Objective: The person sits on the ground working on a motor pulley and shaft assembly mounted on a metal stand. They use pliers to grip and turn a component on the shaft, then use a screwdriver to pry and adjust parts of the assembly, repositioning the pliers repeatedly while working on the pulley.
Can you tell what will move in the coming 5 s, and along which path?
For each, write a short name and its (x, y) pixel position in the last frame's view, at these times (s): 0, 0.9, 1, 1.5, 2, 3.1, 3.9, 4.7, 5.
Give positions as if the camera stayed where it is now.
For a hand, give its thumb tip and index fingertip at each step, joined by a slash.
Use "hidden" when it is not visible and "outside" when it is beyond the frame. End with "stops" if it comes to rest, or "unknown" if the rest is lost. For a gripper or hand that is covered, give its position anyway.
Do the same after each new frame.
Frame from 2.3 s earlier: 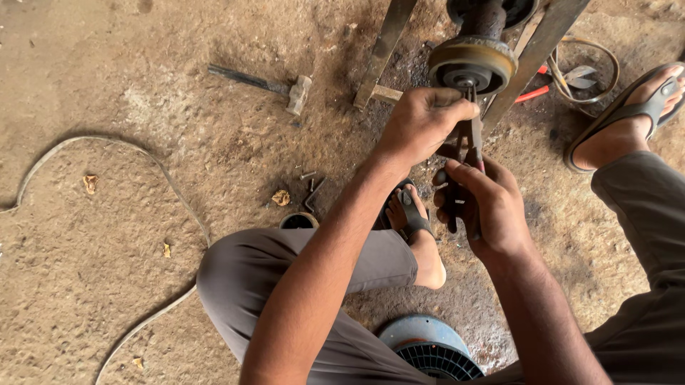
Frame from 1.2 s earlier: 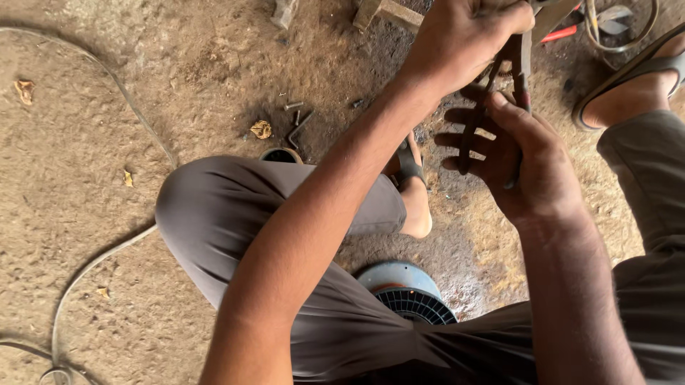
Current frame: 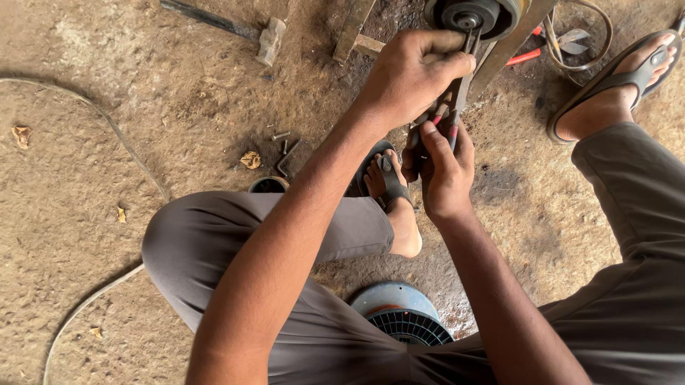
circlip pliers with red and black handles: (457, 98) (419, 79) (422, 77) (441, 67) (460, 66) (477, 76) (493, 70) (499, 102) (502, 105)
motor rotor shaft with pulley: (472, 13) (472, 13) (472, 13) (472, 13) (472, 13) (472, 13) (472, 13) outside outside
left hand: (466, 63)/(467, 67) (421, 33)/(427, 43) (422, 30)/(428, 41) (439, 21)/(437, 33) (461, 18)/(465, 29) (479, 27)/(474, 50) outside outside outside
right hand: (429, 127)/(423, 124) (395, 107)/(386, 104) (398, 104)/(389, 102) (423, 88)/(406, 91) (446, 84)/(427, 89) (461, 96)/(433, 98) (485, 97)/(449, 89) (495, 120)/(465, 112) (496, 128)/(466, 120)

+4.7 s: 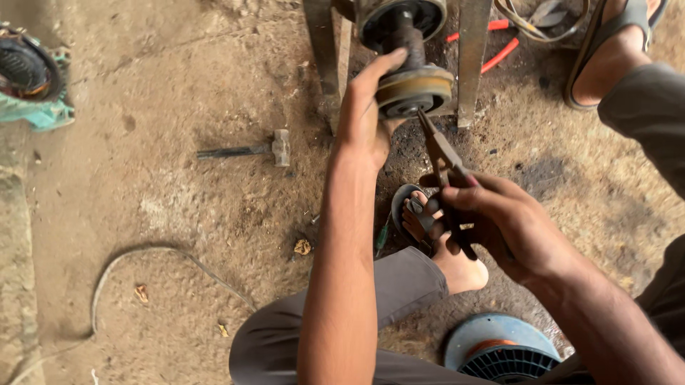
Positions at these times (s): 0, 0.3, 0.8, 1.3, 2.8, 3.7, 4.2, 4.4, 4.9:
circlip pliers with red and black handles: (452, 169) (457, 169) (452, 183) (442, 181) (420, 181) (413, 183) (406, 189) stops
motor rotor shaft with pulley: (409, 56) (412, 53) (408, 65) (404, 62) (374, 67) stops
left hand: (397, 58)/(409, 63) (379, 70)/(431, 46) (414, 119)/(395, 92) (399, 119)/(390, 96) (401, 148)/(404, 143) (392, 138)/(401, 135) (389, 140)/(396, 139) stops
right hand: (452, 191)/(430, 184) (456, 198)/(435, 189) (443, 216)/(432, 202) (435, 220)/(424, 198) (408, 210)/(422, 193) (402, 230)/(423, 178) (396, 236)/(410, 192) stops

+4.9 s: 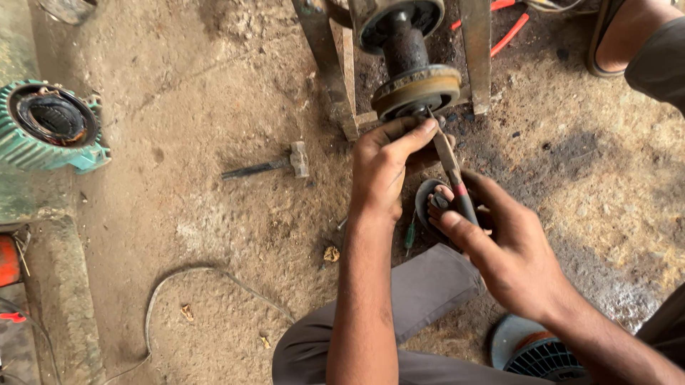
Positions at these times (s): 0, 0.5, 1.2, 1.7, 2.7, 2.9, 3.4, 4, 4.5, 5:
circlip pliers with red and black handles: (453, 171) (452, 172) (444, 178) stops
right hand: (450, 220)/(455, 180) (445, 220)/(457, 176) (439, 231)/(459, 171) (442, 232)/(452, 172) (434, 226)/(453, 174) (436, 224)/(446, 184) (435, 224)/(448, 178) (434, 228)/(452, 178) (425, 231)/(445, 184) (432, 225)/(447, 174)

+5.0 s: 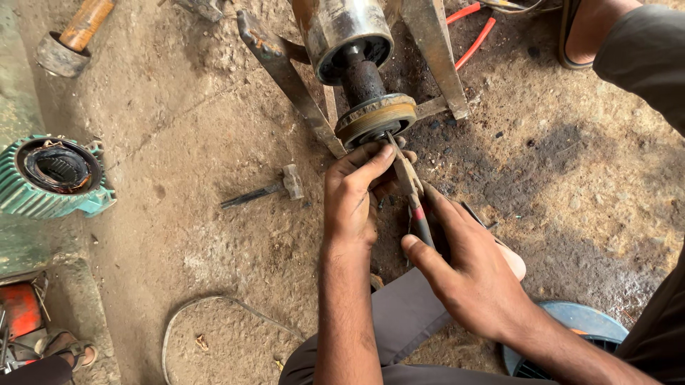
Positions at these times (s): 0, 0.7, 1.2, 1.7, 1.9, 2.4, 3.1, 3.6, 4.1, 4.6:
circlip pliers with red and black handles: (412, 194) (413, 193) (411, 193) (416, 190) (418, 187) (432, 191) (430, 191) (438, 184) (443, 173) (443, 166)
motor rotor shaft with pulley: (359, 64) (359, 64) (359, 64) (359, 64) (353, 63) (350, 58) (353, 93) (355, 87) (386, 84) (395, 70)
left hand: (384, 148)/(398, 147) (385, 152)/(395, 146) (356, 148)/(365, 154) (311, 79)/(347, 86) (347, 54)/(377, 67) (377, 77)/(381, 72) (376, 76)/(391, 73) (378, 73)/(397, 68) (396, 49)/(413, 47) (397, 39)/(405, 32)
right hand: (408, 243)/(421, 189) (412, 242)/(425, 182) (407, 236)/(418, 191) (410, 228)/(423, 187) (417, 218)/(424, 180) (431, 225)/(440, 185) (434, 218)/(423, 211) (440, 210)/(439, 188) (449, 197)/(439, 175) (450, 193)/(441, 171)

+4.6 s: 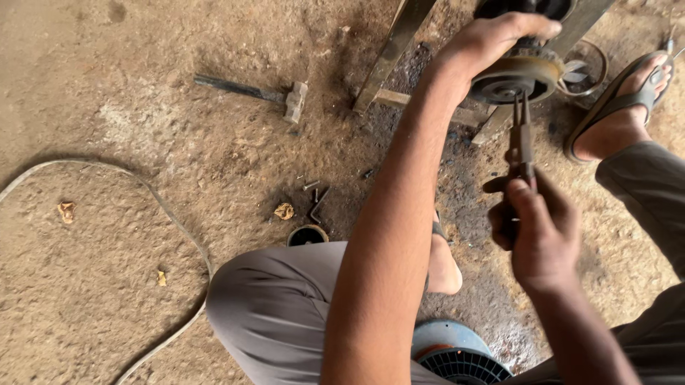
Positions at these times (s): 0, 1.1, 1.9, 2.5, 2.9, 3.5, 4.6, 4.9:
circlip pliers with red and black handles: (522, 160) (478, 197) (471, 195) hidden hidden (446, 190) (445, 180) (449, 178)
motor rotor shaft with pulley: (518, 58) outside (524, 14) outside outside outside stops
left hand: (550, 32)/(531, 37) (506, 63)/(502, 70) (482, 67)/(474, 73) (529, 90)/(518, 102) unknown
right hand: (518, 185)/(508, 166) (472, 216)/(464, 204) (451, 208)/(455, 192) outside (644, 63)/(617, 73) (483, 190)/(414, 201) (476, 192)/(417, 192) (475, 188)/(419, 192)

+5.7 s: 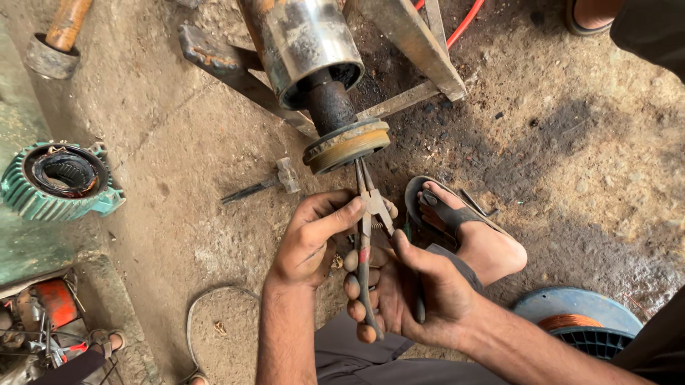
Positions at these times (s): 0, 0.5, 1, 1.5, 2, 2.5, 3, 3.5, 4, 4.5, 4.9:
circlip pliers with red and black handles: (376, 233) (374, 229) (372, 229) (371, 227) (375, 228) (376, 226) (380, 224) stops
right hand: (402, 229)/(350, 264) (402, 229)/(343, 262) (403, 224)/(347, 264) (401, 215)/(347, 263) (400, 204)/(349, 257) (402, 202)/(354, 257) (404, 201)/(370, 256) (410, 197)/(378, 253) (411, 200)/(376, 256) (406, 203)/(366, 259) (404, 208)/(374, 262)

